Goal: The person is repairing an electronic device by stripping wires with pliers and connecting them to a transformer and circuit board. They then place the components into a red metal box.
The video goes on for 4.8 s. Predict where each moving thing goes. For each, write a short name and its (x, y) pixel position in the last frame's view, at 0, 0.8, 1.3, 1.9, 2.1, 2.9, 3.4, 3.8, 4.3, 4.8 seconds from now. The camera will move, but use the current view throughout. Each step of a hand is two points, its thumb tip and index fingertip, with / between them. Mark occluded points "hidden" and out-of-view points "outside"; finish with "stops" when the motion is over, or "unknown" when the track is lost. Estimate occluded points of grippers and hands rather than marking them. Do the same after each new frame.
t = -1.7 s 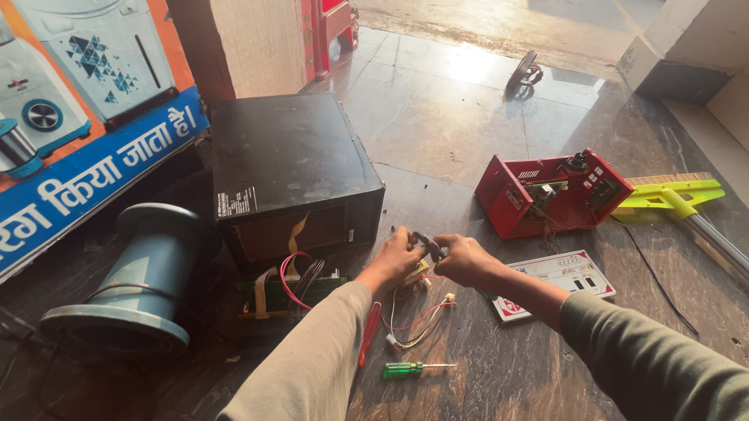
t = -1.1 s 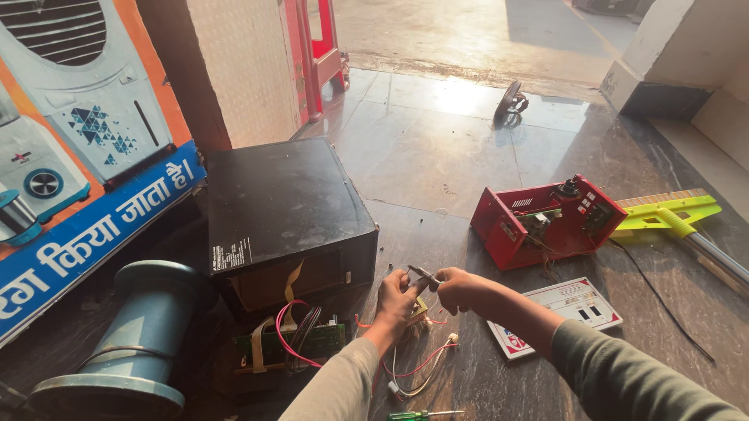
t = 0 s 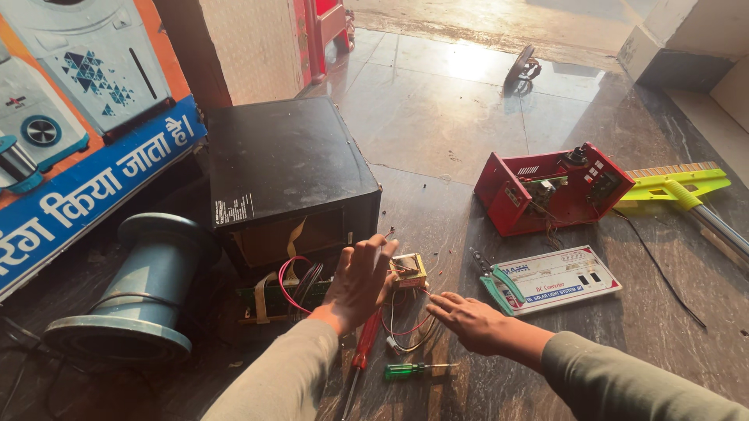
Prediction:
red, white and black wire harness with connectors: (413, 336) (418, 242) (408, 232) (369, 231) (384, 241) (373, 328) (380, 349) stops
left hand: (392, 279)/(391, 243) (411, 236)/(410, 253) (385, 242)/(397, 255) (347, 238)/(344, 243) (365, 259)/(346, 230) (385, 278)/(389, 281) (391, 262)/(390, 290) (388, 266)/(400, 289) (393, 271)/(396, 286) (387, 271)/(387, 270)
right hand: (463, 324)/(430, 300) (438, 250)/(429, 255) (445, 255)/(433, 262) (418, 271)/(405, 268) (418, 269)/(412, 262) (377, 253)/(374, 251) (419, 231)/(411, 238) (418, 243)/(414, 229) (418, 248)/(414, 247) (410, 255)/(409, 246)

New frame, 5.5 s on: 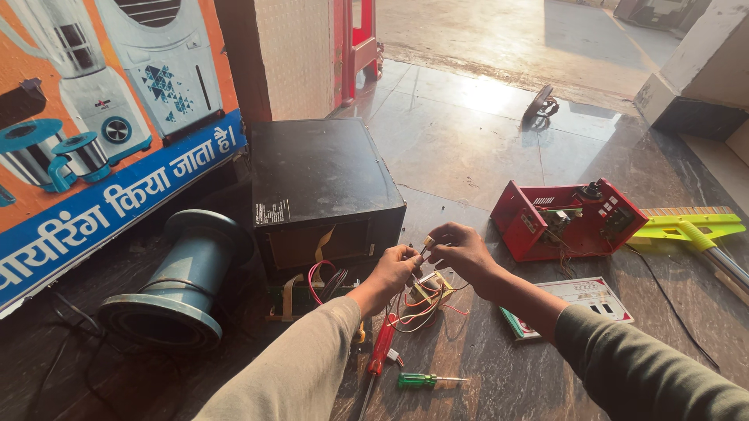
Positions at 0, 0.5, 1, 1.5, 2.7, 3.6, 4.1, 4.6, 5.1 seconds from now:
red, white and black wire harness with connectors: (408, 316) (406, 317) (412, 320) (399, 304) (326, 298) stops
small transformer with wire leads: (434, 288) (434, 288) (434, 288) (434, 288) (437, 286) (440, 288) (443, 288) (438, 281) (424, 270)
left hand: (424, 255)/(424, 259) (424, 252)/(425, 256) (421, 259)/(421, 261) (415, 230)/(415, 242) (443, 280)/(429, 256) (436, 285)/(447, 262) (448, 268)/(450, 261) (419, 250)/(424, 253) (402, 244)/(408, 246)
right hand: (433, 250)/(429, 239) (430, 241)/(427, 242) (429, 249)/(429, 259) (450, 245)/(447, 259) (448, 298)/(455, 298) (449, 278)/(438, 273) (447, 262)/(439, 251) (455, 307)/(452, 276) (417, 293)/(438, 269)

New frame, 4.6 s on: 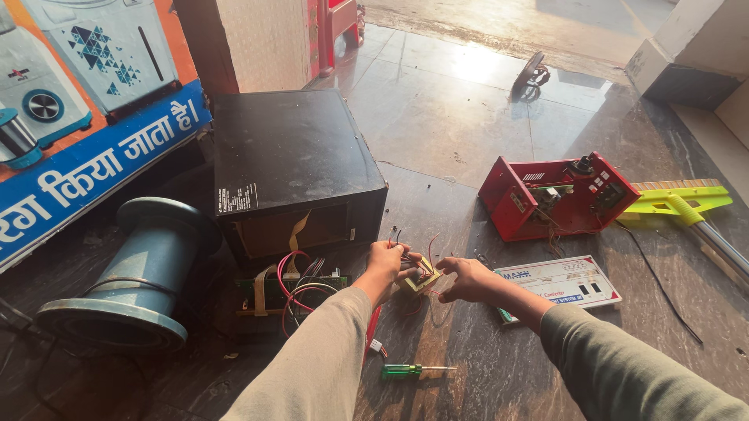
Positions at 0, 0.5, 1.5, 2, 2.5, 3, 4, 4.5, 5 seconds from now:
small transformer with wire leads: (423, 275) (408, 263) (439, 303) (436, 303) (437, 301) (438, 305) stops
left hand: (402, 241)/(407, 244) (384, 233)/(391, 234) (377, 288)/(375, 282) (378, 285)/(375, 274) (385, 275)/(389, 268) (385, 269)/(386, 274) (376, 272)/(373, 267) (384, 285)/(381, 280) (384, 284)/(386, 289)
right hand: (441, 300)/(438, 265) (401, 284)/(423, 257) (418, 279)/(422, 286) (416, 285)/(414, 284) (419, 281)/(418, 281) (426, 278)/(429, 278) (417, 288)/(412, 286) stops

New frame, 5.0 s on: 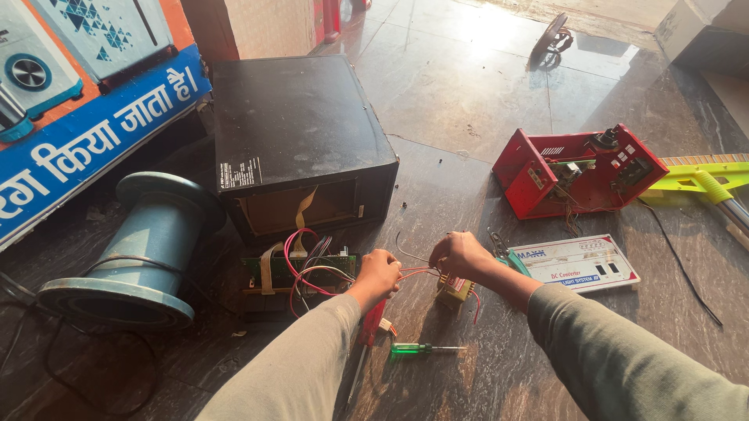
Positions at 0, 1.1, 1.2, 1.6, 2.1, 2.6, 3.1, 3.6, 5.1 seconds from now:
small transformer with wire leads: (454, 288) (452, 287) (452, 286) (448, 283) (435, 283) stops
left hand: (400, 261)/(401, 266) (411, 267)/(394, 253) (419, 269)/(401, 255) (408, 244)/(371, 232) (429, 270)/(433, 259) (432, 274)/(434, 260) (433, 260)/(433, 255) (431, 260)/(425, 258) (431, 258)/(426, 258)
right hand: (439, 264)/(428, 261) (451, 304)/(462, 265) (450, 303)/(466, 270) (437, 289)/(470, 272) (434, 282)/(452, 276) (433, 253)/(433, 251) (439, 251)/(437, 242) (445, 258)/(440, 255) (445, 266)/(441, 266)

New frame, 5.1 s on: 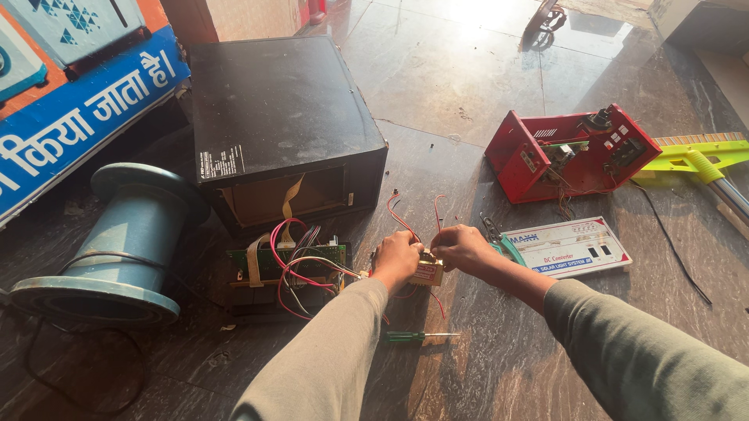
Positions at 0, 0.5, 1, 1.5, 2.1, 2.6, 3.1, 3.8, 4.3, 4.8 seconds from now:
small transformer with wire leads: (426, 269) (426, 270) (425, 272) (425, 272) (426, 272) (427, 276) (427, 282) (424, 278) (421, 280) (418, 284)
left hand: (423, 244)/(418, 244) (426, 262)/(421, 245) (421, 281)/(419, 253) (421, 280)/(419, 252) (420, 284)/(419, 257) (428, 294)/(417, 256) (416, 297)/(414, 261) (414, 300)/(411, 261) (408, 290)/(406, 252) (411, 308)/(401, 262)
right hand: (437, 251)/(433, 251) (435, 270)/(435, 243) (440, 284)/(430, 254) (441, 284)/(429, 255) (439, 285)/(429, 258) (440, 304)/(423, 260) (439, 307)/(425, 264) (432, 279)/(421, 263) (429, 299)/(429, 262) (431, 303)/(432, 265)

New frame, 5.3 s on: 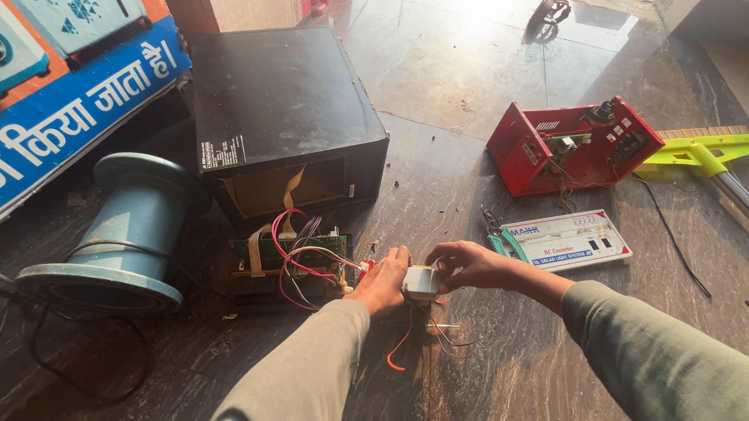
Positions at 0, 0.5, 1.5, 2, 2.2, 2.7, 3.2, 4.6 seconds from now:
left hand: (410, 293)/(407, 262) (415, 295)/(406, 262) (413, 310)/(416, 268) (410, 312)/(425, 280) (410, 307)/(424, 273) (427, 300)/(419, 270) (426, 292)/(422, 264) (420, 285)/(413, 278)
right hand: (442, 294)/(428, 268) (441, 288)/(429, 266) (442, 291)/(440, 272) (446, 306)/(444, 288) (447, 298)/(445, 283) (442, 301)/(438, 280) (446, 297)/(438, 286) (449, 292)/(439, 287)

